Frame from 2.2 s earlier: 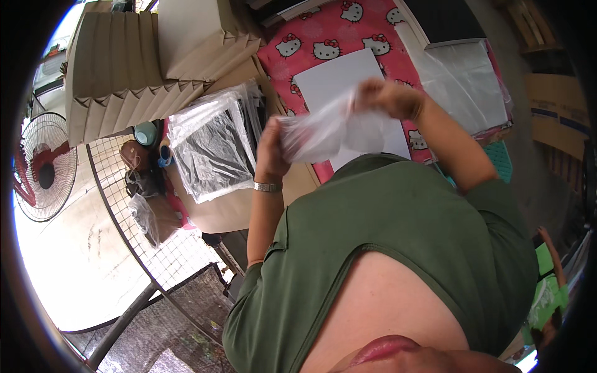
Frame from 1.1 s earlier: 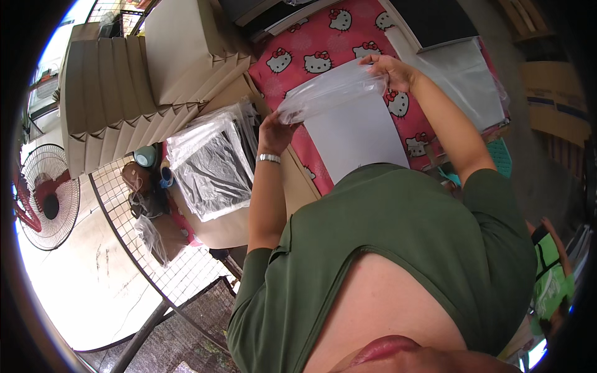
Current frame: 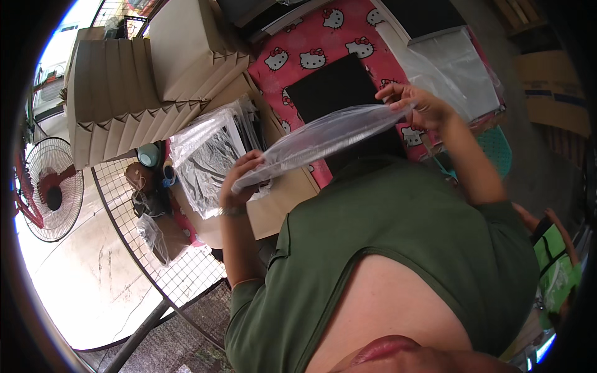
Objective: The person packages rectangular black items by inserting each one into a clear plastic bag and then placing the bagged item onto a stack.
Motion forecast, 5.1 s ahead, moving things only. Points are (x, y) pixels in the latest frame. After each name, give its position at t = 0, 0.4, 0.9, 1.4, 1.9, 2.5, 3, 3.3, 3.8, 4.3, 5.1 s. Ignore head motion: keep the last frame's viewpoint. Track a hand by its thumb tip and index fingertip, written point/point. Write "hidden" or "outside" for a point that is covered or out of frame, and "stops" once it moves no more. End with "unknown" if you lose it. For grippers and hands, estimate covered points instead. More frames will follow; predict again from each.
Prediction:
clear plastic bag: (322, 138) (320, 103) (329, 112) (211, 161) stops
black and white board: (322, 142) (321, 103) (332, 114) (211, 160) stops
clear plastic bag: hidden hidden hidden (451, 80) (449, 76) (456, 79) (408, 86) (387, 114) (358, 124) (343, 116) (332, 86)
left hand: (260, 155)/(266, 157) (305, 158)/(307, 154) (322, 178)/(323, 178) (257, 197)/(257, 195) (243, 181)/(257, 170) (355, 137)/(355, 119) (368, 135)/(377, 105) (353, 129)/(353, 120) (330, 122)/(325, 110) (297, 155)/(312, 147) (287, 135)/(300, 128)
right hand: (395, 107)/(382, 96) (391, 124)/(387, 119) (389, 150)/(389, 144) (321, 130)/(313, 117) (438, 100)/(443, 93) (428, 99)/(425, 86) (384, 112)/(383, 109) (368, 121)/(370, 115) (346, 87)/(347, 90) (364, 68)/(354, 75) (370, 42)/(359, 39)

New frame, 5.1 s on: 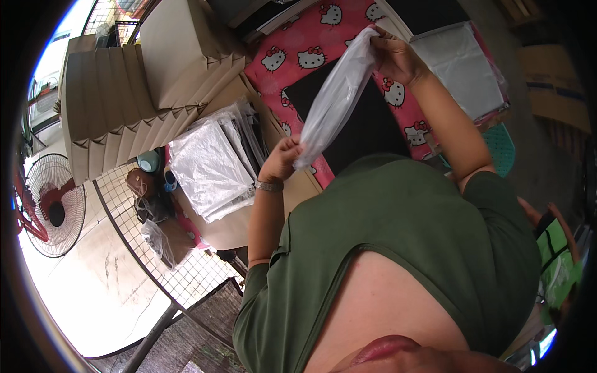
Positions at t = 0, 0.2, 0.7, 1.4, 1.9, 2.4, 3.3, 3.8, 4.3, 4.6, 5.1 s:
clear plastic bag: (336, 98) (325, 94) (317, 82) (336, 77) (305, 74) (333, 164) (350, 173) (340, 151) (333, 131) (290, 164) (211, 170)
black and white board: (353, 121) (353, 121) (343, 120) (353, 118) (334, 112) (333, 162) (351, 173) (340, 149) (334, 131) (291, 163) (211, 169)
left hand: (288, 141)/(302, 132) (259, 120)/(280, 109) (287, 98)/(284, 97) (292, 91)/(295, 92) (263, 102)/(260, 100) (273, 171)/(278, 169) (294, 159)/(297, 144) (308, 150)/(306, 136) (319, 154)/(318, 149) (299, 162)/(294, 152) (241, 178)/(244, 175)
right hand: (374, 42)/(361, 39) (373, 52)/(359, 50) (356, 61)/(352, 53) (366, 58)/(362, 50) (349, 43)/(347, 38) (406, 109)/(395, 99) (406, 122)/(394, 121) (399, 123)/(389, 114) (383, 121)/(377, 113) (352, 110)/(346, 109) (216, 75)/(212, 51)

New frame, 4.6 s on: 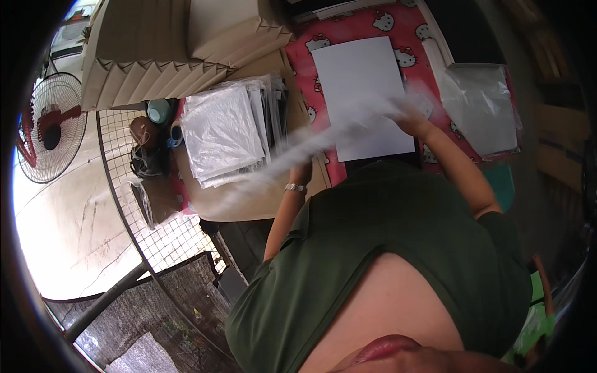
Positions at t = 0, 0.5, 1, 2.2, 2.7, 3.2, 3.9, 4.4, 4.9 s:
clear plastic bag: (312, 145) (223, 134) (226, 129) stops
black and white board: (312, 145) (223, 134) (230, 128) stops
clear plastic bag: hidden (479, 100) (479, 100) (461, 112) (423, 140) (407, 124) (385, 121) (392, 96) (378, 86)
left hand: (316, 148)/(314, 137) (250, 151)/(254, 149) (282, 164)/(285, 164) (389, 142)/(399, 117) (379, 111)/(382, 119) (367, 104)/(371, 100) (321, 104)/(329, 108) (328, 131)/(335, 121) (309, 97)/(319, 96)
right hand: (382, 111)/(377, 108) (263, 39)/(266, 16) (258, 21)/(241, 12) (421, 122)/(423, 121) (413, 99)/(407, 100) (387, 93)/(391, 103) (412, 111)/(396, 111) (415, 48)/(411, 58) (400, 55)/(399, 68)

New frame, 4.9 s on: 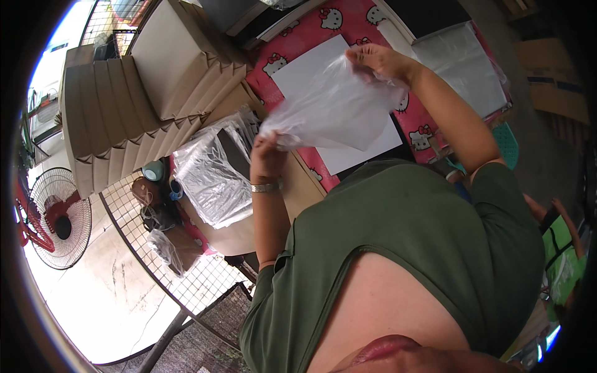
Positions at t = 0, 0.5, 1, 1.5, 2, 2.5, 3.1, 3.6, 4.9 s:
clear plastic bag: (334, 107) (332, 85) (308, 65) (311, 105) (355, 167) (353, 171) (355, 156) (308, 90) (210, 178)
black and white board: (334, 101) (334, 101) (337, 109) (299, 94) (355, 165) (356, 173) (356, 157) (309, 90) (210, 178)
left hand: (275, 134)/(285, 128) (271, 129)/(284, 112) (269, 84)/(272, 86) (220, 151)/(221, 155) (288, 146)/(292, 141) (297, 170)/(299, 165) (308, 147)/(310, 146) (292, 132)/(290, 124) (234, 189)/(236, 184)
right hand: (350, 59)/(355, 72) (362, 39)/(352, 40) (340, 41)/(337, 36) (375, 50)/(359, 41) (386, 103)/(379, 94) (376, 110)/(369, 107) (388, 109)/(380, 107) (364, 94)/(356, 83) (454, 108)/(455, 101)

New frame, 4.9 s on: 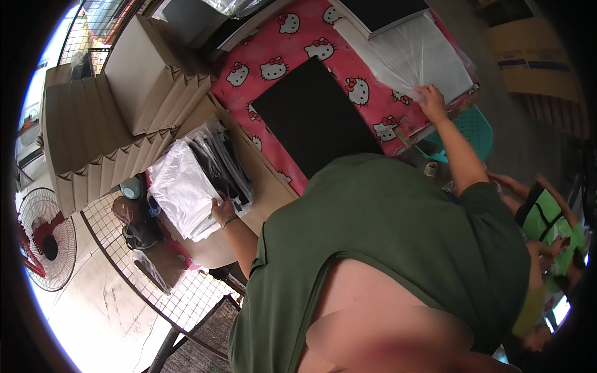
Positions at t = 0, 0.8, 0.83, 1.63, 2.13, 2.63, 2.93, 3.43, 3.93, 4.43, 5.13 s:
clear plastic bag: (410, 61) (358, 113) (354, 120) (306, 106) (291, 127) (271, 118) (288, 98) (276, 89) (286, 88) (267, 108) (310, 120)
black and white board: (315, 117) (315, 117) (315, 117) (315, 117) (315, 117) (315, 117) (315, 117) (315, 117) (306, 117) (270, 127) (310, 120)
left hand: (209, 199)/(211, 194) (328, 128)/(327, 126) (319, 123)/(322, 124) (290, 119)/(289, 117) (243, 159)/(263, 145) (224, 147)/(234, 131) (255, 151)/(263, 143) (234, 121)/(249, 111) (257, 107)/(255, 105) (233, 134)/(235, 137) (298, 174)/(298, 175)
right hand: (418, 97)/(419, 89) (332, 92)/(332, 99) (331, 85)/(330, 91) (294, 81)/(298, 86) (313, 82)/(315, 93) (330, 96)/(334, 102) (325, 56)/(321, 58) (323, 57)/(308, 57) (324, 63)/(316, 56) (331, 68)/(326, 68) (379, 134)/(375, 132)

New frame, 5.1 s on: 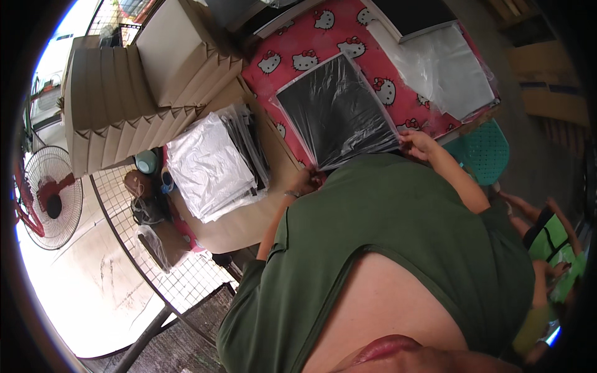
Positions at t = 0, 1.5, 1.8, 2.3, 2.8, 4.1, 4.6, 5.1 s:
clear plastic bag: (338, 110) (281, 122) (257, 149) (212, 168) stops
black and white board: (338, 110) (281, 123) (258, 150) (213, 168) (215, 163) stops
clear plastic bag: (438, 70) (438, 70) (438, 70) (434, 67) (388, 78) (326, 115) (345, 96) (343, 89)
left hand: (317, 166)/(317, 167) (303, 169)/(309, 164) (295, 177)/(303, 172) (250, 178)/(251, 174) (316, 152)/(313, 144) (288, 136)/(293, 138) (305, 154)/(308, 152) (299, 133)/(306, 133)
right hand: (401, 136)/(397, 134) (373, 127)/(372, 123) (323, 122)/(319, 110) (444, 107)/(444, 83) (371, 125)/(376, 118) (346, 91)/(342, 98) (358, 43)/(355, 50) (353, 39)/(351, 45)

